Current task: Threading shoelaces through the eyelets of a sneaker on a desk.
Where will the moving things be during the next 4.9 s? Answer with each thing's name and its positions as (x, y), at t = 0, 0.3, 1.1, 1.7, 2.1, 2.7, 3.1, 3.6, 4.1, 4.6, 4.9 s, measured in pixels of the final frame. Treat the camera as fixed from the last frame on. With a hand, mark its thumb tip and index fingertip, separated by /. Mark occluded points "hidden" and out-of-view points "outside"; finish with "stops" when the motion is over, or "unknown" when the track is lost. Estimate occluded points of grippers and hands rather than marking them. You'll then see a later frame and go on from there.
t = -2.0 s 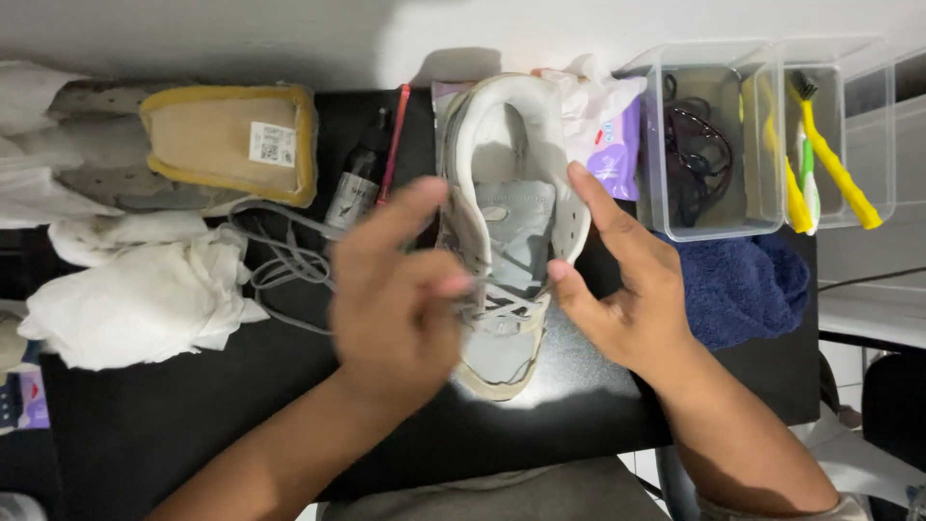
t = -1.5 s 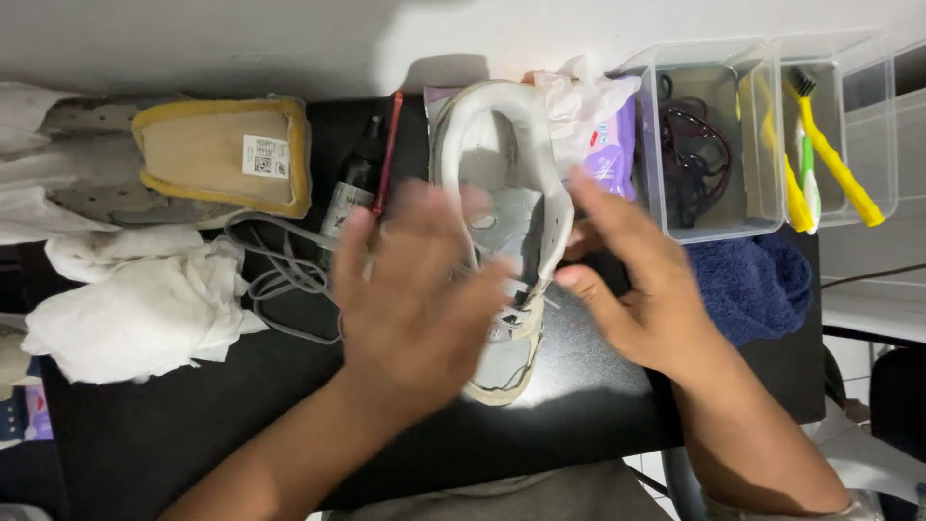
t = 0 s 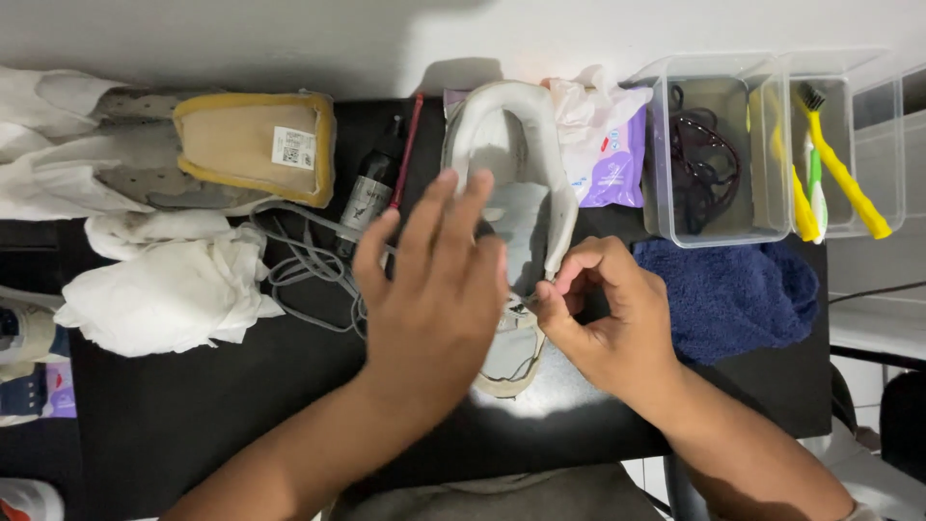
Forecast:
grey shoelace: (521, 302) (488, 293) (511, 305) (517, 297) (523, 300) (528, 301) (534, 301) (529, 295) (541, 294) stops
left hand: (496, 239)/(488, 265) (378, 316)/(379, 304) (494, 292)/(486, 306) (499, 285)/(500, 285) (510, 284)/(504, 289) (519, 280)/(538, 268) (523, 267)/(525, 272) (507, 269)/(541, 277) (536, 274)/(547, 270) (523, 266)/(544, 279) (545, 275)/(538, 274)
right hand: (539, 285)/(564, 291) (537, 287)/(570, 278) (526, 308)/(524, 298) (530, 294)/(525, 274) (543, 295)/(534, 283) (571, 287)/(564, 282) (558, 270)/(578, 243) (563, 271)/(576, 240) (563, 270)/(578, 240) (567, 268)/(574, 238) (574, 283)/(568, 263)

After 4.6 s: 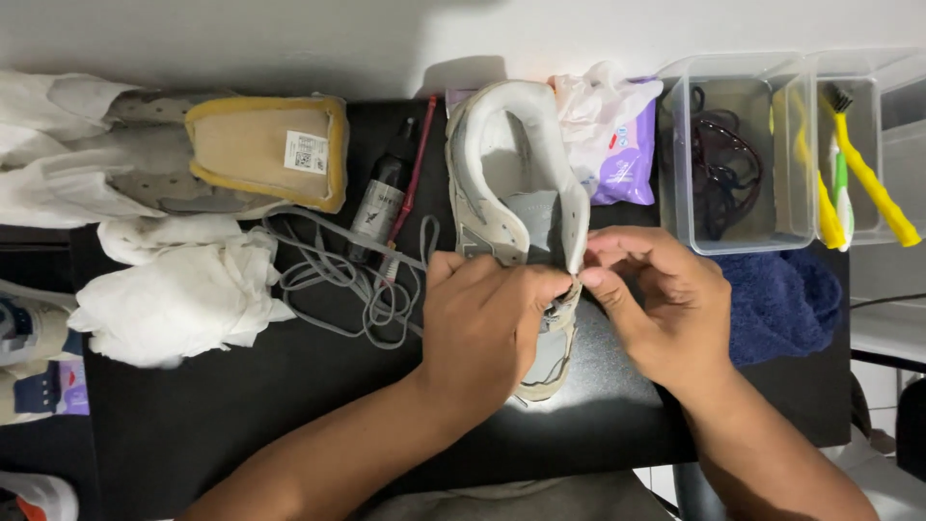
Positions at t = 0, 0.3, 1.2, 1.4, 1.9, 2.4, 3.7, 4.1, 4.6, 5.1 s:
grey shoelace: (558, 300) (561, 303) (549, 302) (535, 299) (529, 308) (541, 307) (534, 314) (535, 311) (534, 312) (525, 311)
left hand: (540, 274)/(562, 288) (563, 284)/(556, 283) (539, 289)/(503, 262) (499, 274)/(473, 274) (500, 284)/(483, 283) (492, 274)/(474, 282) (526, 330)/(492, 318) (511, 315)/(504, 321) (510, 325)/(506, 327) (489, 342)/(488, 312)
right hand: (584, 275)/(592, 245) (592, 291)/(586, 271) (602, 287)/(598, 283) (677, 285)/(669, 285) (669, 326)/(645, 292) outside/(915, 332) (567, 313)/(579, 304) (576, 299)/(586, 291) (571, 277)/(599, 274) (568, 288)/(594, 280)

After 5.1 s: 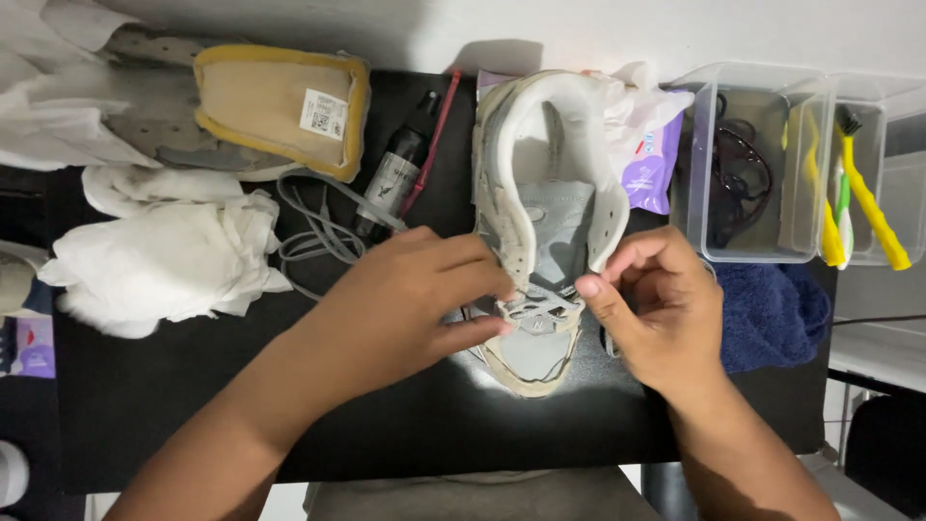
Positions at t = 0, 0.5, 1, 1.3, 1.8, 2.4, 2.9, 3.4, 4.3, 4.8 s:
grey shoelace: (543, 301) (544, 301) (545, 301) (554, 301) (562, 297) (557, 295) (582, 297) (593, 298) (595, 307) (600, 297)
left hand: (503, 330)/(505, 300) (508, 327)/(521, 286) (508, 327)/(514, 288) (537, 304)/(517, 301) (547, 293)/(527, 297) (524, 296)/(509, 304) (576, 276)/(561, 285) (575, 259)/(563, 297) (574, 285)/(577, 298) (580, 281)/(561, 303)
right hand: (584, 282)/(612, 277) (654, 294)/(700, 334) (653, 287)/(687, 327) (623, 296)/(622, 296) (597, 294)/(603, 287) (590, 265)/(616, 275) (599, 277)/(611, 309) (606, 301)/(607, 297) (624, 290)/(607, 298) (609, 274)/(593, 326)

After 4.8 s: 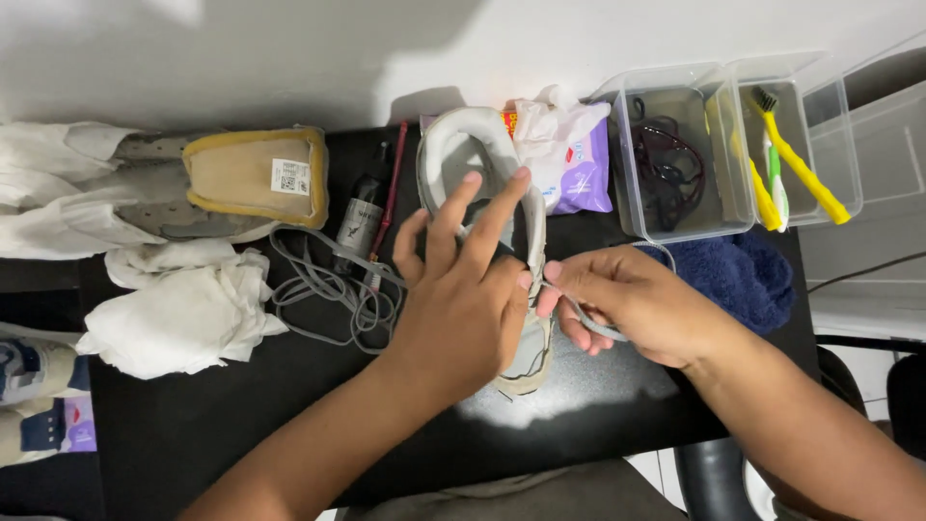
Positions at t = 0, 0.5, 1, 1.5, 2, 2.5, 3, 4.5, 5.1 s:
grey shoelace: (543, 289) (531, 302) (506, 305) (524, 300) (517, 301) (534, 299) (530, 296) (505, 306) (507, 305)
left hand: (517, 278)/(507, 301) (512, 272)/(508, 261) (478, 256)/(475, 258) (510, 280)/(491, 293) (500, 282)/(489, 280) (517, 283)/(510, 300) (520, 286)/(509, 294) (464, 251)/(447, 218) (461, 283)/(479, 211)
right hand: (548, 269)/(546, 318) (543, 294)/(558, 299) (567, 309)/(576, 316) (550, 291)/(561, 303) (553, 279)/(559, 290) (549, 291)/(552, 310) (543, 297)/(551, 300) (550, 299)/(566, 312) (546, 290)/(559, 303)

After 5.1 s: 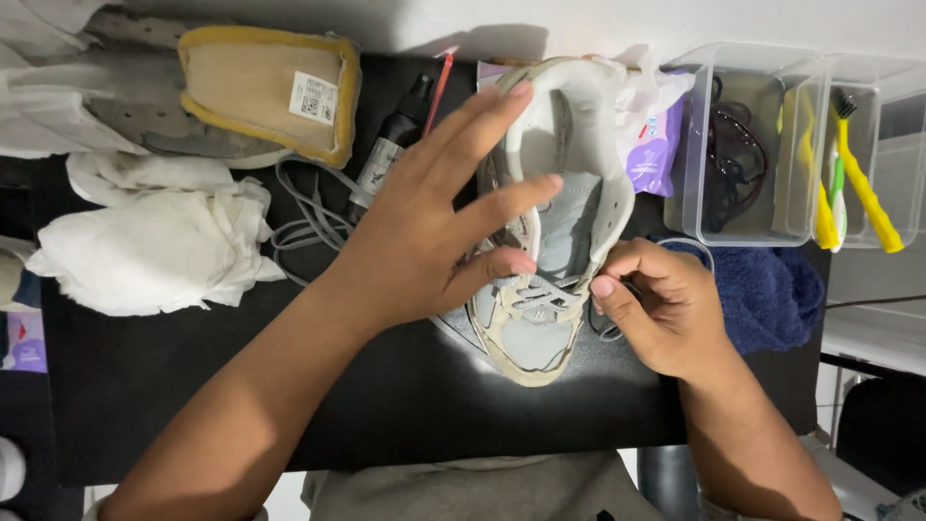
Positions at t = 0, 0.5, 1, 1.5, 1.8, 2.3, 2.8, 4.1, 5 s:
left hand: (528, 268)/(556, 185) (532, 264)/(547, 215) (526, 259)/(517, 221) (539, 255)/(515, 223) stops

